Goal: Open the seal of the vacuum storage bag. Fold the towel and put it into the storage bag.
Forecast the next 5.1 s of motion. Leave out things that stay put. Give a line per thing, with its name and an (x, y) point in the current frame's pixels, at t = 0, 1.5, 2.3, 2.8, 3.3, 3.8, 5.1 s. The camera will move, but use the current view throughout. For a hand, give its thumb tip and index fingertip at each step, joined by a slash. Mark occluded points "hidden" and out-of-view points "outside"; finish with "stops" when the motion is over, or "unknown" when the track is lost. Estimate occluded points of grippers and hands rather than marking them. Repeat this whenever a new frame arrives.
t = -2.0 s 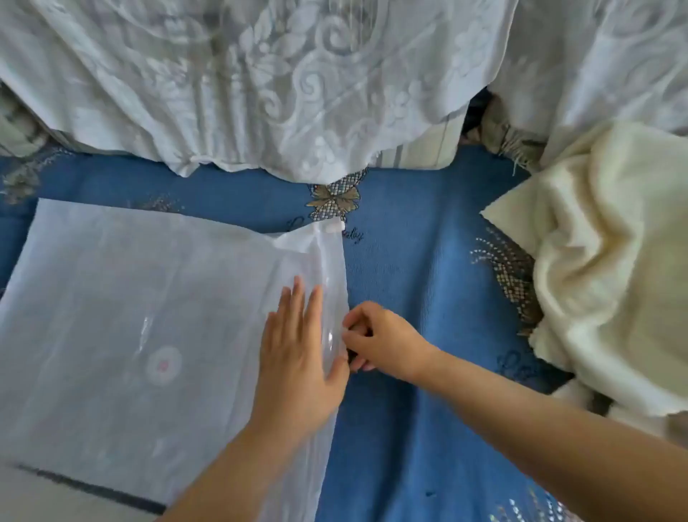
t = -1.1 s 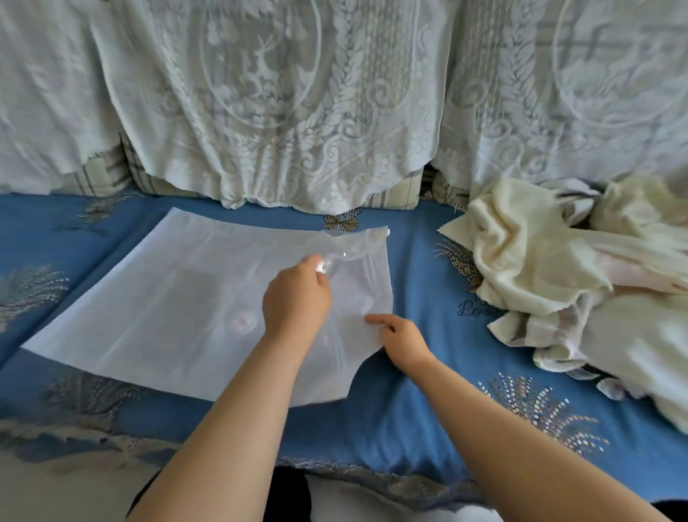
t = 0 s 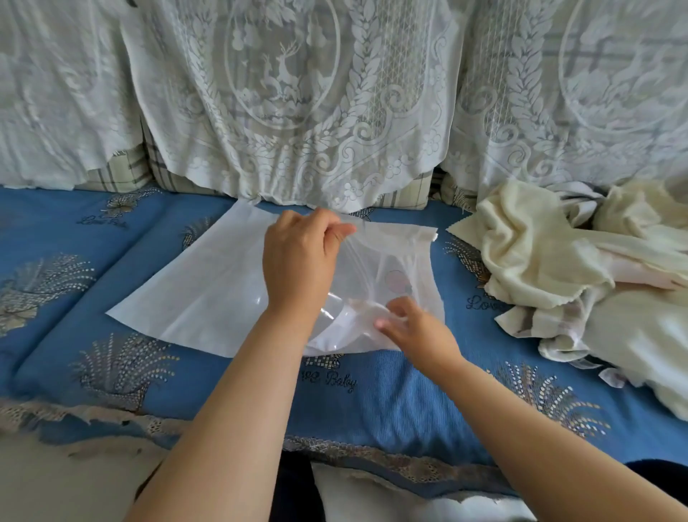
translucent vacuum storage bag: (274, 285) (308, 300) (263, 285) (290, 289) stops
pale yellow towel: (532, 248) (532, 248) (532, 248) (532, 248) (536, 238) (541, 293) (555, 361)
left hand: (352, 222)/(338, 231) (251, 257)/(230, 256) (402, 339)/(385, 342) (491, 321)/(487, 321) (498, 306)/(490, 290) (531, 310)/(534, 317) (583, 355)/(551, 341)
right hand: (376, 316)/(391, 314) (495, 257)/(484, 255) (454, 343)/(453, 339) (555, 310)/(529, 300) (565, 263)/(563, 266) (593, 345)/(586, 293) (621, 319)/(634, 329)

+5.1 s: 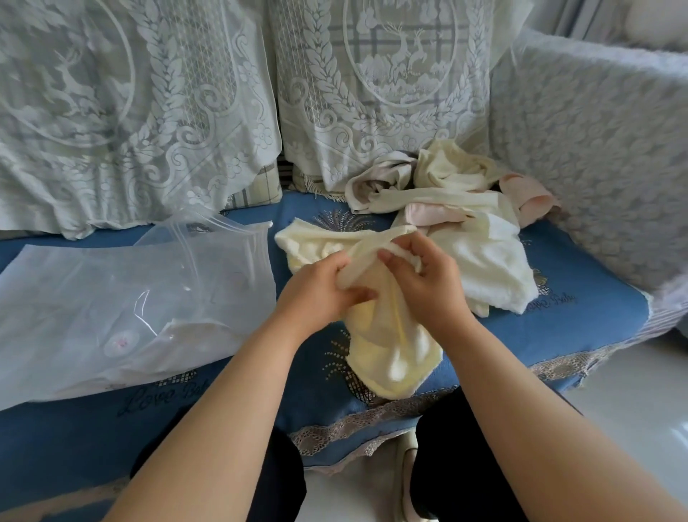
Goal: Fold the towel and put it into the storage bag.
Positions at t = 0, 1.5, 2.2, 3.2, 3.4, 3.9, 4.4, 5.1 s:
pale yellow towel: (376, 301) (371, 301) (373, 315) (311, 299) (325, 289) (362, 359) (371, 284) (408, 340)
left hand: (374, 288)/(349, 285) (345, 254)/(351, 246) (359, 265)/(364, 256) (263, 131)/(269, 134) (234, 103)/(240, 105) (234, 139)/(235, 142) (184, 99)/(199, 107) (306, 225)/(287, 228)
right hand: (381, 249)/(390, 255) (361, 277)/(343, 262) (347, 281)/(353, 275) (363, 345)/(396, 345) (424, 288)/(438, 299) (411, 388)/(494, 385) (517, 201)/(543, 197) (498, 207)/(504, 205)

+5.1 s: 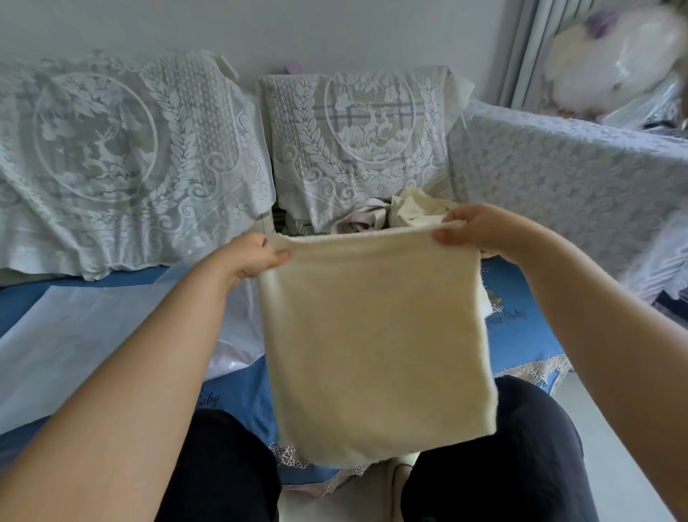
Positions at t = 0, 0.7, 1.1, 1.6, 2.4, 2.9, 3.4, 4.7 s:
pale yellow towel: (376, 344) (348, 322) (346, 321) (348, 320) (346, 318) (360, 333) (354, 336) (373, 327)
left hand: (294, 256)/(280, 259) (279, 376)/(282, 367) (286, 323)/(281, 330) (283, 331)/(278, 327) (285, 365)/(313, 333) (293, 320)/(289, 318) (306, 328)/(305, 316) (344, 297)/(330, 282)
right hand: (430, 238)/(437, 237) (428, 367)/(422, 362) (405, 333)/(408, 335) (399, 328)/(412, 321) (405, 349)/(383, 325) (421, 312)/(423, 319) (392, 305)/(402, 290) (371, 312)/(364, 308)

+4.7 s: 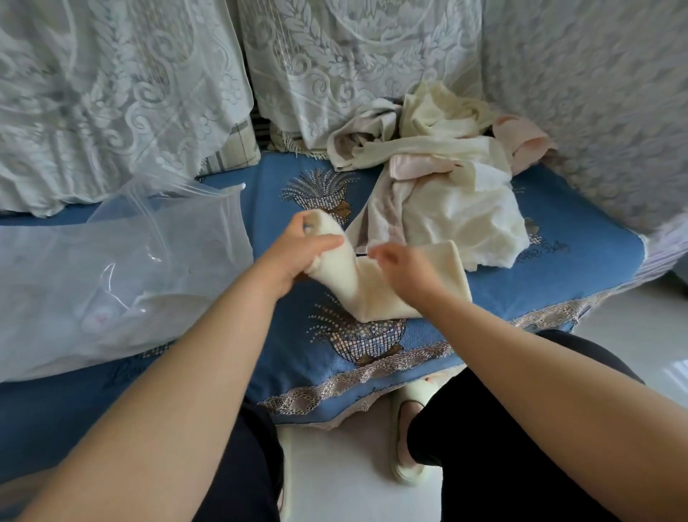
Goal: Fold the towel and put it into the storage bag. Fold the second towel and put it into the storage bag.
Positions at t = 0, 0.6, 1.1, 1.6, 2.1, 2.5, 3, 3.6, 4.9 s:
translucent vacuum storage bag: (102, 288) (102, 288) (102, 288) (73, 295) (91, 294) (93, 296) (80, 300) stops
pale yellow towel: (382, 280) (426, 278) (419, 272) (270, 234) (221, 275) (199, 266) (148, 246) stops
white towel: (468, 213) (468, 213) (468, 213) (468, 213) (468, 213) (468, 213) (468, 213) (468, 213) (433, 236)
left hand: (343, 235)/(325, 214) (426, 279)/(413, 244) (430, 296)/(408, 243) (194, 243)/(173, 235) (131, 304)/(135, 303) (143, 316)/(136, 323) (165, 337)/(151, 337) (270, 243)/(266, 254) (391, 250)/(383, 203)
right hand: (378, 252)/(369, 245) (445, 262)/(453, 273) (426, 253)/(431, 264) (291, 224)/(292, 231) (237, 264)/(246, 270) (217, 257)/(230, 267) (187, 254)/(180, 254) (344, 256)/(355, 227) (387, 210)/(389, 227)

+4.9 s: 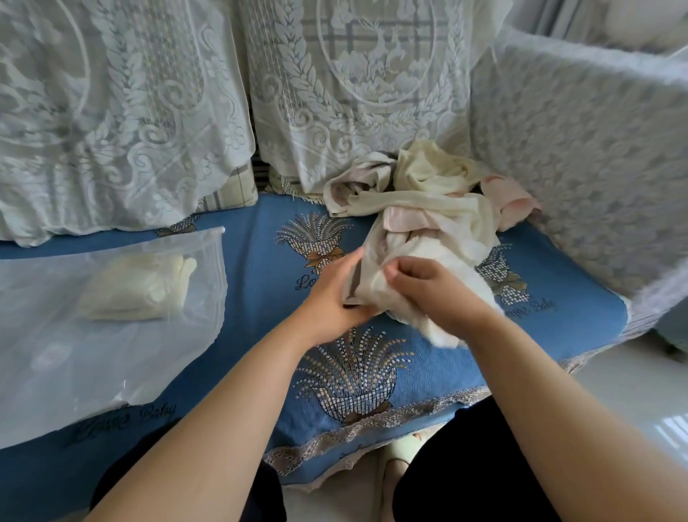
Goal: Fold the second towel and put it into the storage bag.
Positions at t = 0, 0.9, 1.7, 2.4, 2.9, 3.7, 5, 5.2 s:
white towel: (425, 285) (371, 334) (352, 283) (344, 350) (345, 351) (345, 340) (337, 341) (335, 328)
left hand: (384, 308)/(378, 260) (305, 287)/(331, 337) (261, 233)/(261, 233) (256, 415)/(273, 372) (281, 348)/(274, 327) (280, 335)/(258, 298) (270, 453)/(292, 408) (277, 406)/(291, 395)
right hand: (383, 269)/(384, 286) (400, 273)/(395, 282) (439, 233)/(440, 236) (401, 374)/(421, 376) (400, 320)/(415, 325) (390, 276)/(388, 265) (390, 431)/(352, 364) (390, 365)/(367, 349)

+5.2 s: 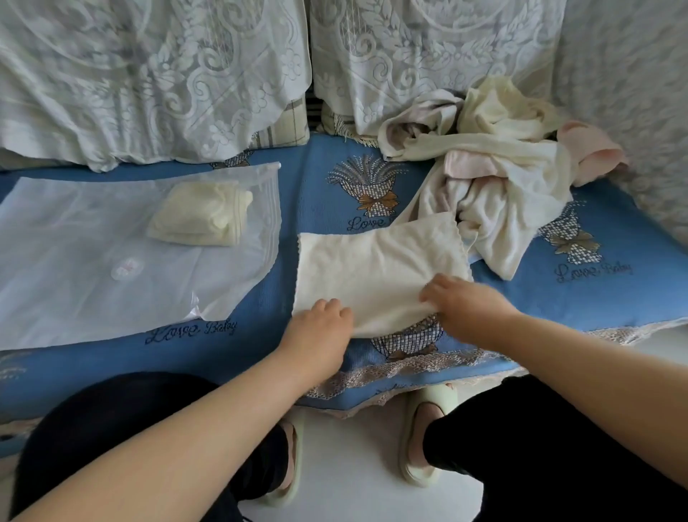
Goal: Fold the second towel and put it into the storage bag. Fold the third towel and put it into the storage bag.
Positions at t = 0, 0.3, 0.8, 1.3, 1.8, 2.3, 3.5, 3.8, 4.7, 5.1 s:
translucent vacuum storage bag: (122, 253) (122, 253) (122, 253) (122, 253) (122, 253) (122, 253) (122, 253) (94, 258) (80, 261) (103, 256)
white towel: (382, 274) (387, 298) (390, 284) (387, 285) (410, 285) (409, 285) (325, 223) (273, 239) (177, 278) (177, 278)
left hand: (330, 334)/(343, 326) (319, 309)/(310, 312) (326, 259)/(312, 233) (342, 289)/(290, 246) (386, 285)/(372, 222) (360, 255)/(355, 266) (283, 229)/(274, 233) (236, 267)/(215, 224) (277, 245)/(278, 233) (357, 234)/(357, 226)
right hand: (443, 310)/(419, 293) (466, 306)/(458, 308) (464, 257)/(477, 263) (351, 303)/(358, 257) (408, 234)/(409, 247) (386, 257)/(381, 264) (325, 215)/(343, 215) (283, 226)/(275, 220) (283, 249)/(281, 260) (410, 262)/(422, 227)

